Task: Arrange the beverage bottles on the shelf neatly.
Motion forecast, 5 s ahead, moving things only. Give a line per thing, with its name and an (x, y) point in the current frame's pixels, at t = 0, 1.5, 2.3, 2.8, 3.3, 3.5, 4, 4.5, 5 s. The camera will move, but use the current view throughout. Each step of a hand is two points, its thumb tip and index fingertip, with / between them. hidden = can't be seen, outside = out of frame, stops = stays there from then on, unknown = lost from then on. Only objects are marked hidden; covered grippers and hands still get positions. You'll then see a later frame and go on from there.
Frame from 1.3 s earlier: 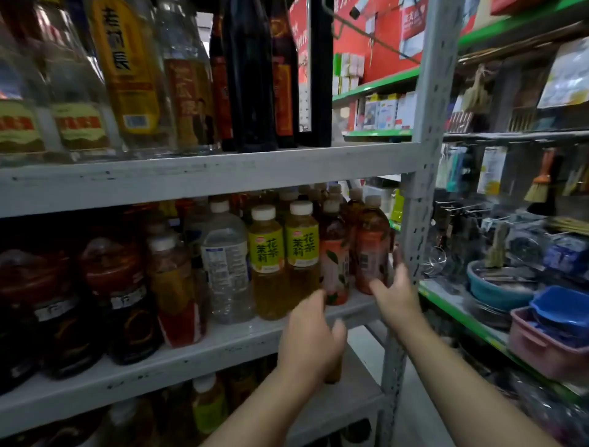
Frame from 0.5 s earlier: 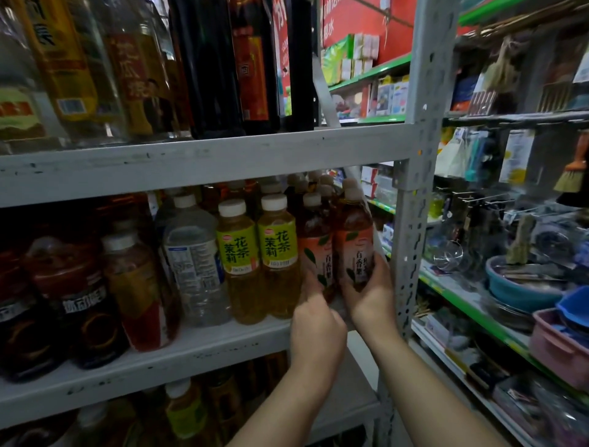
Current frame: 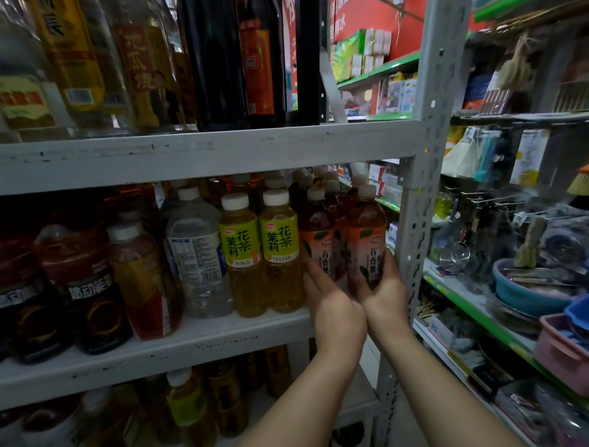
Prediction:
passion fruit tea bottle with orange label: (318, 240) (332, 246) (325, 247) stops
clear drink bottle with blue label: (199, 255) (199, 255) (199, 255) (193, 240) (182, 250) (170, 252) (176, 260) (169, 265) (168, 267)
left hand: (351, 274)/(304, 251) (343, 274)/(318, 254) (217, 292)/(197, 279) (213, 261)/(165, 237) (172, 252)/(169, 236) (137, 273)/(131, 249) (93, 242)/(112, 224) (113, 250)/(145, 215) (127, 253)/(152, 223)
right hand: (348, 263)/(367, 246) (355, 273)/(382, 246) (314, 291)/(322, 273) (245, 302)/(244, 287) (228, 290)/(225, 278) (185, 228)/(190, 202) (181, 211)/(183, 214) (164, 200)/(184, 204) (185, 209)/(195, 200)

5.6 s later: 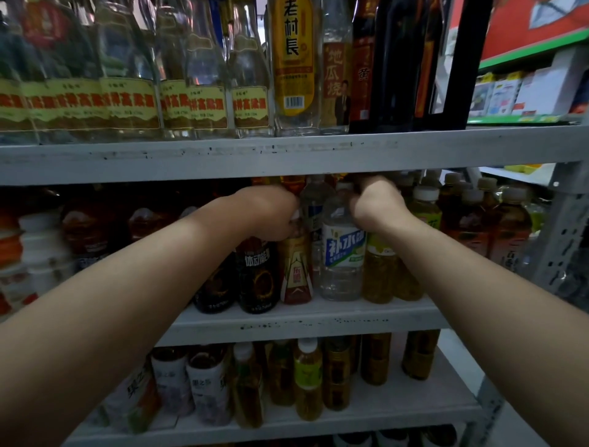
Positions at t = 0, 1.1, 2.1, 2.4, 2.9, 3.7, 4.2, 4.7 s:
small gold and red energy drink bottle: (295, 260) (287, 238) (294, 262) (294, 257) stops
dark energy drink bottle with black label: (259, 263) (242, 250) (249, 248) stops
dark energy drink bottle with black label: (214, 284) (214, 284) (214, 284) (214, 284) (214, 284) (199, 246) stops
dark energy drink bottle with black label: (145, 223) (145, 223) (145, 223) (145, 223) (145, 223) (142, 248) (149, 248) (155, 249)
left hand: (298, 226)/(287, 221) (257, 283)/(225, 255) (261, 284)/(230, 245) (257, 278)/(223, 248) (205, 288)/(188, 279) (170, 287)/(141, 261) (153, 292)/(132, 273) (173, 388)/(165, 372)
right hand: (343, 191)/(349, 188) (273, 245)/(303, 212) (284, 224)/(292, 201) (290, 229)/(297, 202) (237, 300)/(238, 283) (173, 282)/(221, 260) (189, 290)/(220, 269) (209, 389)/(212, 369)

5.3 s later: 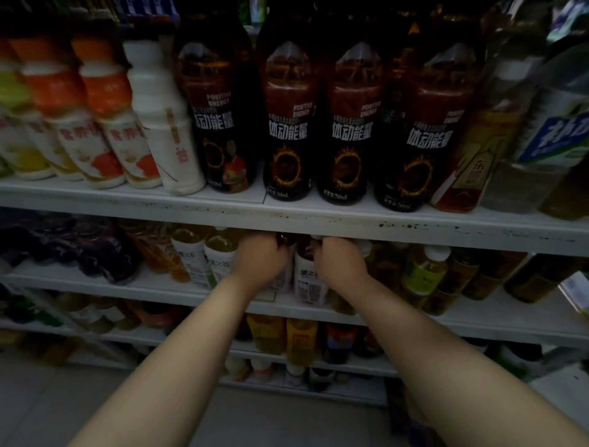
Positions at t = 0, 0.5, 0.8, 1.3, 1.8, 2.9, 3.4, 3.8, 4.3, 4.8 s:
slim tea bottle with green neck and leaf label: (363, 251) (363, 251) (363, 251) (363, 251) (363, 251) (365, 275) (371, 271) (373, 280) (367, 286) (365, 282)
slim tea bottle with green neck and leaf label: (411, 273) (411, 273) (411, 273) (411, 273) (411, 273) (411, 273) (396, 252) (394, 283) stops
left hand: (286, 240)/(280, 241) (286, 236)/(279, 224) (287, 257)/(289, 241) (283, 265)/(279, 234) (276, 265)/(273, 237) (386, 295)/(346, 272) (379, 283)/(358, 250) (367, 276)/(363, 239) (356, 272)/(358, 247) (355, 264)/(361, 239)
right hand: (318, 246)/(319, 252) (312, 237)/(317, 244) (311, 244)/(322, 254) (296, 239)/(320, 244) (302, 251)/(315, 242) (398, 298)/(401, 299) (388, 252)/(389, 259) (385, 253)/(382, 250) (387, 252)/(385, 245) (385, 255)/(390, 254)

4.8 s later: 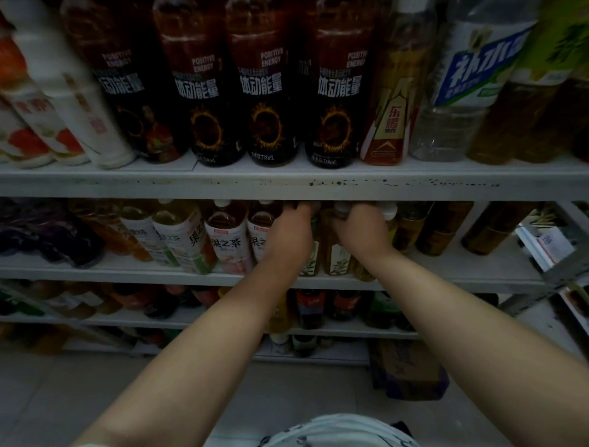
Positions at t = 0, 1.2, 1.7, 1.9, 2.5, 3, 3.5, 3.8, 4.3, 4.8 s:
slim tea bottle with green neck and leaf label: (311, 244) (324, 240) (321, 240) (319, 240) stops
stack of two gold Red Bull cans: (442, 229) (442, 229) (442, 229) (442, 229) (442, 229) (442, 229) (452, 224) (450, 226) (455, 239) (453, 249)
left hand: (300, 228)/(306, 202) (334, 235)/(317, 210) (351, 212)/(333, 200) (352, 213)/(339, 204) (342, 225)/(334, 203) (401, 282)/(387, 257) (418, 278)/(400, 268) (432, 287)/(413, 273) (477, 253)/(444, 233) (478, 264)/(444, 247)
right hand: (327, 216)/(333, 215) (369, 268)/(383, 261) (366, 210)/(382, 203) (363, 213)/(369, 199) (386, 220)/(395, 202) (430, 255)/(434, 236) (437, 237)/(451, 216) (438, 238)/(443, 217) (450, 266)/(442, 237) (444, 228)/(437, 219)

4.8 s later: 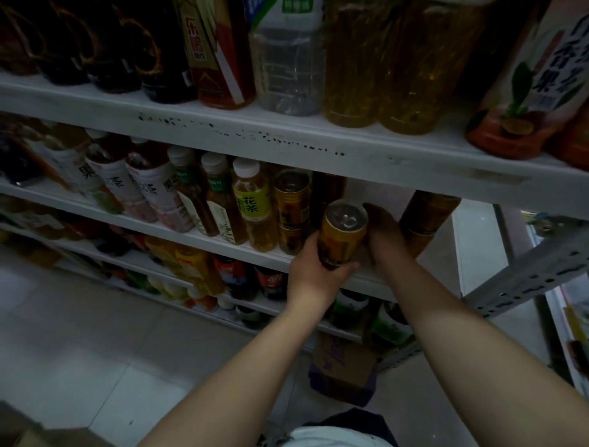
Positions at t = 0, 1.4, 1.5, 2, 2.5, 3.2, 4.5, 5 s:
stack of two gold Red Bull cans: (340, 240) (335, 227) (330, 222) (335, 227) (332, 223) (328, 218) stops
stack of two gold Red Bull cans: hidden (379, 232) (378, 229) (379, 233) (375, 231) (370, 223) stops
stack of two gold Red Bull cans: (425, 221) (425, 221) (425, 221) (425, 221) (425, 221) (425, 221) (416, 237) (408, 234)
left hand: (360, 262)/(333, 236) (356, 241)/(327, 221) (354, 237)/(326, 220) (350, 249)/(323, 222) (343, 252)/(324, 229) (334, 249)/(321, 238) (305, 268)/(304, 262) (300, 283)/(302, 276)
right hand: (355, 217)/(359, 207) (356, 255)/(372, 228) (354, 250)/(373, 225) (355, 253)/(372, 225) (354, 248)/(377, 227) (346, 236)/(378, 224) (386, 248)/(408, 241) (382, 258)/(407, 234)

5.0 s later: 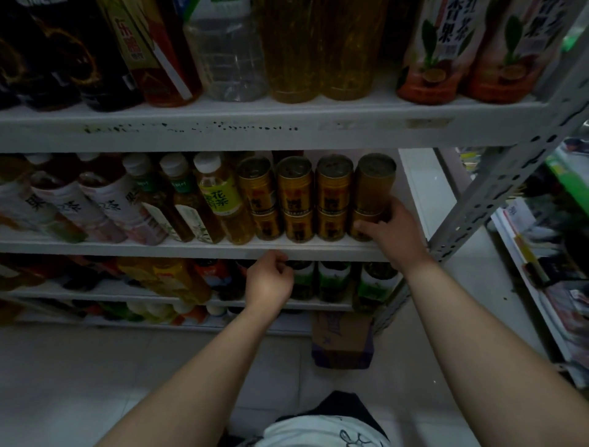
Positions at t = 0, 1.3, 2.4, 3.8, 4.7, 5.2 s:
stack of two gold Red Bull cans: (371, 196) (383, 193) stops
large green tea bottle: (302, 279) (301, 273) (295, 276) (284, 268) stops
large green tea bottle: (333, 281) (333, 281) (333, 281) (322, 276) (322, 277) (318, 281)
large green tea bottle: (375, 286) (361, 278) (356, 299) (335, 309) stops
left hand: (284, 263)/(284, 256) (312, 270)/(294, 248) (311, 294)/(280, 279) (298, 294)/(268, 274) (299, 295)/(273, 277) (265, 286)/(247, 277)
right hand: (352, 221)/(370, 196) (360, 281)/(375, 258) (373, 293)/(377, 284) (320, 287)/(341, 276) (318, 250)/(327, 258) (314, 251)/(327, 258)

